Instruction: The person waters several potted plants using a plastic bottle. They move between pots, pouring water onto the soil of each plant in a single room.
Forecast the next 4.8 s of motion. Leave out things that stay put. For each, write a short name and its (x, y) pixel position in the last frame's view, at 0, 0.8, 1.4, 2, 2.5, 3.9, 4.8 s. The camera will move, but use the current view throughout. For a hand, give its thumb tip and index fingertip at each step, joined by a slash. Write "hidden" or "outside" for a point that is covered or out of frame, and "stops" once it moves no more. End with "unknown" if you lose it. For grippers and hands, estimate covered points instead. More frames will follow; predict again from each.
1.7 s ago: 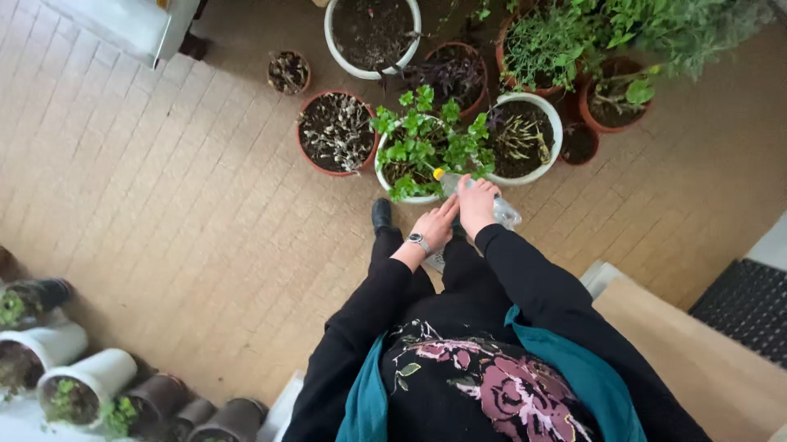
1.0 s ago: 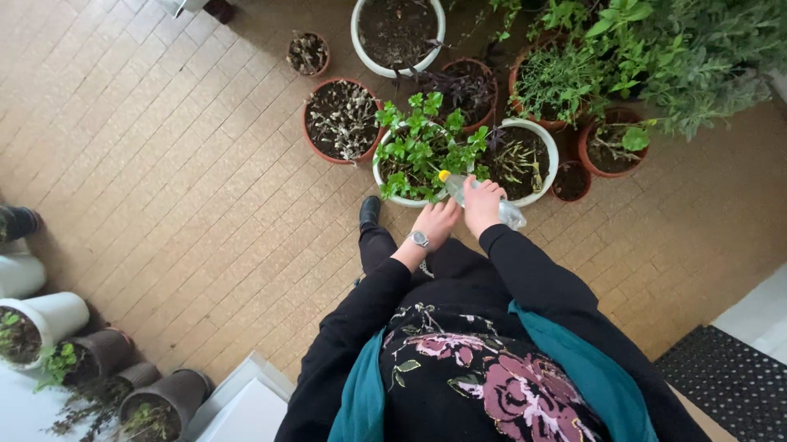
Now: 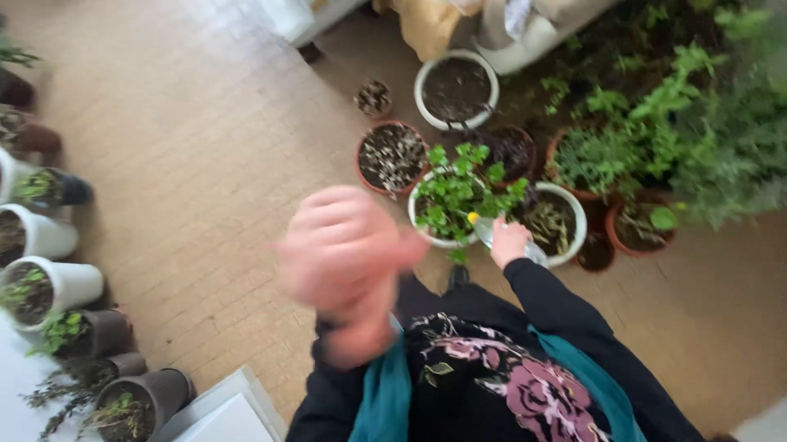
clear plastic bottle with yellow cap: (508, 242) (513, 232) (501, 239) (491, 224) (484, 230) (512, 256) (522, 220)
left hand: (404, 279)/(424, 257) (499, 269)/(495, 236) (488, 275)/(487, 245) (478, 263)/(476, 238) (473, 261)/(473, 244) (499, 285)/(498, 267) (513, 261)/(504, 229)
right hand: (499, 241)/(502, 217) (507, 230)/(513, 210) (494, 232)/(496, 217) (486, 221)/(484, 202) (480, 224)/(475, 207) (509, 251)/(506, 234) (503, 228)/(518, 197)

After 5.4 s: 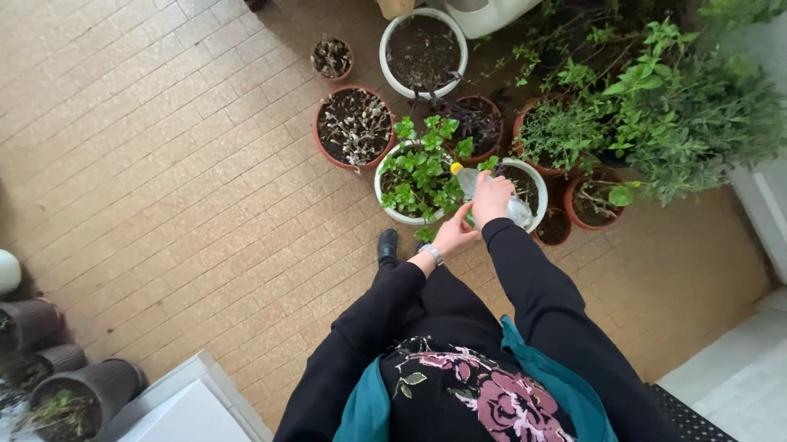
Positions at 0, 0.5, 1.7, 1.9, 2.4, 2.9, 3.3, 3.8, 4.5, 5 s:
clear plastic bottle with yellow cap: (492, 196) (461, 190) (449, 199) (463, 212) (483, 234) (507, 221) (509, 234) (486, 247) (463, 241) (460, 226)
left hand: (482, 237)/(474, 202) (453, 217)/(441, 193) (441, 223)/(432, 204) (449, 237)/(444, 216) (463, 260)/(466, 241) (483, 263)/(485, 231) (497, 279)/(489, 243) (479, 287)/(469, 257) (451, 273)/(446, 248) (443, 257)/(441, 230)
right hand: (471, 203)/(489, 172) (445, 189)/(454, 166) (442, 186)/(440, 176) (453, 207)/(456, 190) (478, 226)/(479, 211) (483, 230)/(503, 197) (486, 242)/(504, 212) (465, 251)/(477, 225) (448, 240)/(455, 220) (446, 228)/(455, 205)

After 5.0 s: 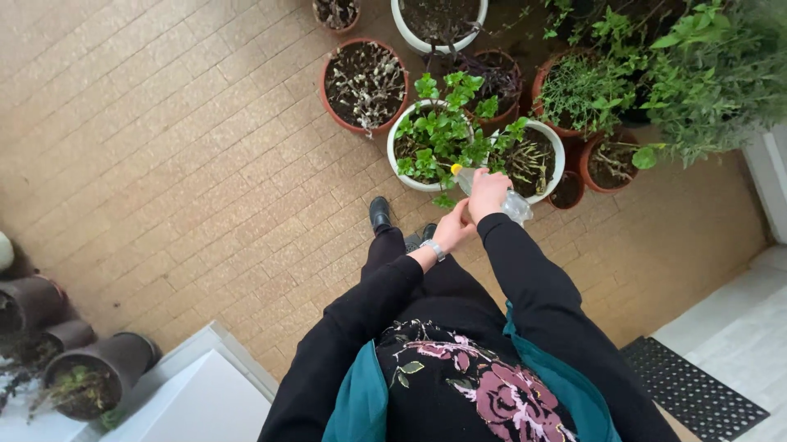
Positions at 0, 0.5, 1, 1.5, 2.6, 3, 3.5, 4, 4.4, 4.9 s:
clear plastic bottle with yellow cap: (492, 194) (501, 189) (495, 196) (514, 202) (503, 227) (504, 218) (502, 206) (484, 195) (475, 185) (480, 166)
left hand: (475, 226)/(472, 199) (477, 217)/(481, 191) (473, 225)/(476, 199) (493, 228)/(495, 208) (513, 242)/(491, 235) (499, 236)/(485, 233) (500, 234)/(493, 235) (480, 220)/(468, 222) (472, 213)/(454, 204) (492, 211)/(466, 177)
right hand: (477, 196)/(486, 172) (488, 187)/(499, 164) (484, 190)/(492, 174) (502, 199)/(510, 180) (494, 232)/(505, 219) (493, 228)/(506, 203) (490, 214)/(504, 190) (469, 202)/(487, 179) (456, 194)/(476, 171) (465, 176)/(483, 151)

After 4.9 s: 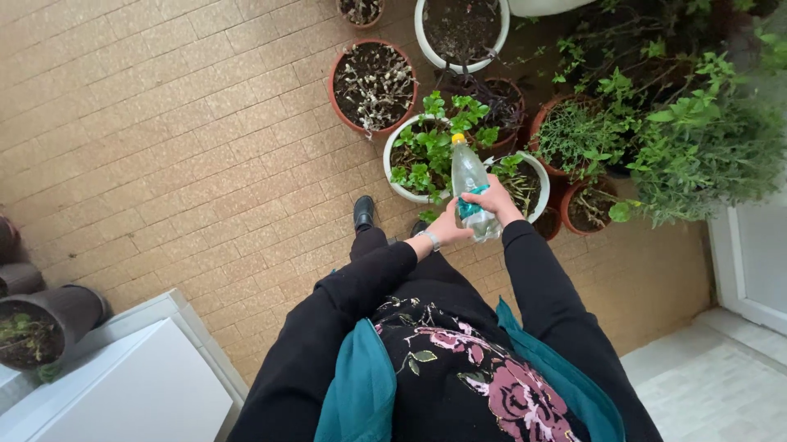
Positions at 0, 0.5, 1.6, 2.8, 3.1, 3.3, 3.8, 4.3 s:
clear plastic bottle with yellow cap: (473, 190) (498, 203) (474, 211) (464, 198) (460, 209) (455, 200) (479, 186) (468, 192)
left hand: (477, 238)/(459, 199) (501, 254)/(486, 214) (477, 250)/(466, 218) (457, 235)/(448, 210) (459, 228)/(442, 210) (457, 217)/(445, 207) (483, 209)/(474, 199) (469, 222)/(461, 205)
right hand: (457, 198)/(478, 176) (482, 207)/(503, 189) (460, 218)/(479, 193) (452, 205)/(471, 183) (449, 213)/(468, 196) (445, 207)/(463, 186) (471, 195)/(482, 172) (459, 203)/(466, 180)

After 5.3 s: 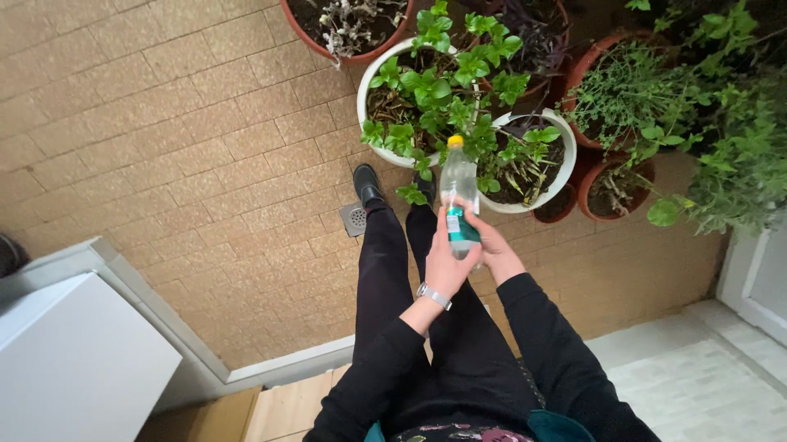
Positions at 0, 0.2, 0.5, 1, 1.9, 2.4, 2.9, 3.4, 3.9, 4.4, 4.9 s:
clear plastic bottle with yellow cap: (460, 203) (454, 203) (460, 204) (480, 205) (477, 200) (483, 201) (459, 223) (444, 201) (433, 200) (440, 197) (452, 191)
left hand: (482, 247)/(441, 206) (465, 250)/(440, 207) (481, 252)/(450, 212) (510, 255)/(470, 217) (499, 252)/(471, 221) (486, 253)/(467, 224) (471, 271)/(449, 246) (444, 245)/(428, 223) (437, 245)/(420, 224) (448, 227)/(433, 197) (455, 225)/(443, 195)
right hand: (460, 210)/(451, 213) (451, 202)/(448, 193) (442, 203)/(447, 199) (463, 211)/(470, 207) (464, 207)/(471, 197) (463, 202)/(476, 200) (440, 230)/(454, 220) (422, 205)/(438, 198) (412, 208)/(430, 200) (421, 206)/(435, 197) (432, 199)/(449, 189)

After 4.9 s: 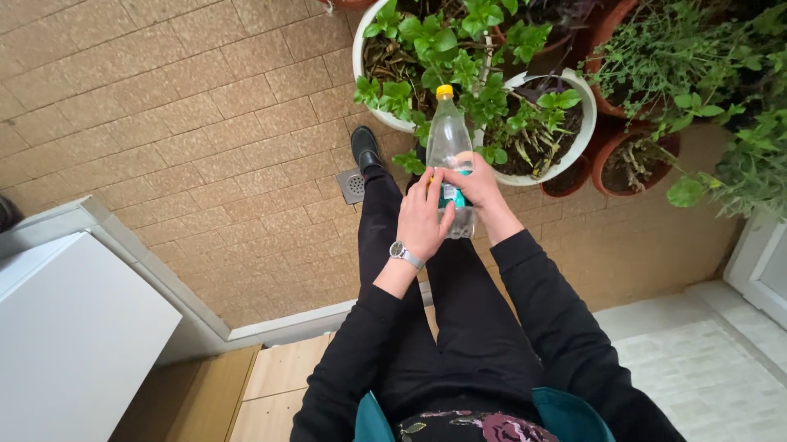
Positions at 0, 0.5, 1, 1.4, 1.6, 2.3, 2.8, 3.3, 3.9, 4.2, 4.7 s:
clear plastic bottle with yellow cap: (451, 166) (454, 188) (452, 199) (447, 204) (434, 204) (411, 211) (417, 210) (421, 211) (427, 192) (429, 171) (368, 104)
left hand: (453, 204)/(441, 170) (457, 225)/(446, 194) (449, 221)/(443, 194) (446, 228)/(438, 203) (431, 229)/(425, 204) (398, 233)/(400, 217) (400, 232)/(404, 218) (405, 234)/(410, 219) (441, 245)/(400, 182) (450, 232)/(401, 166) (387, 147)/(337, 100)
right hand: (429, 173)/(449, 162) (437, 195)/(458, 180) (432, 198)/(445, 195) (427, 210)/(441, 203) (415, 213)/(427, 207) (392, 204)/(408, 206) (397, 201)/(414, 203) (405, 205)/(423, 204) (404, 204)/(427, 185) (402, 189)/(431, 160) (331, 100)/(363, 107)

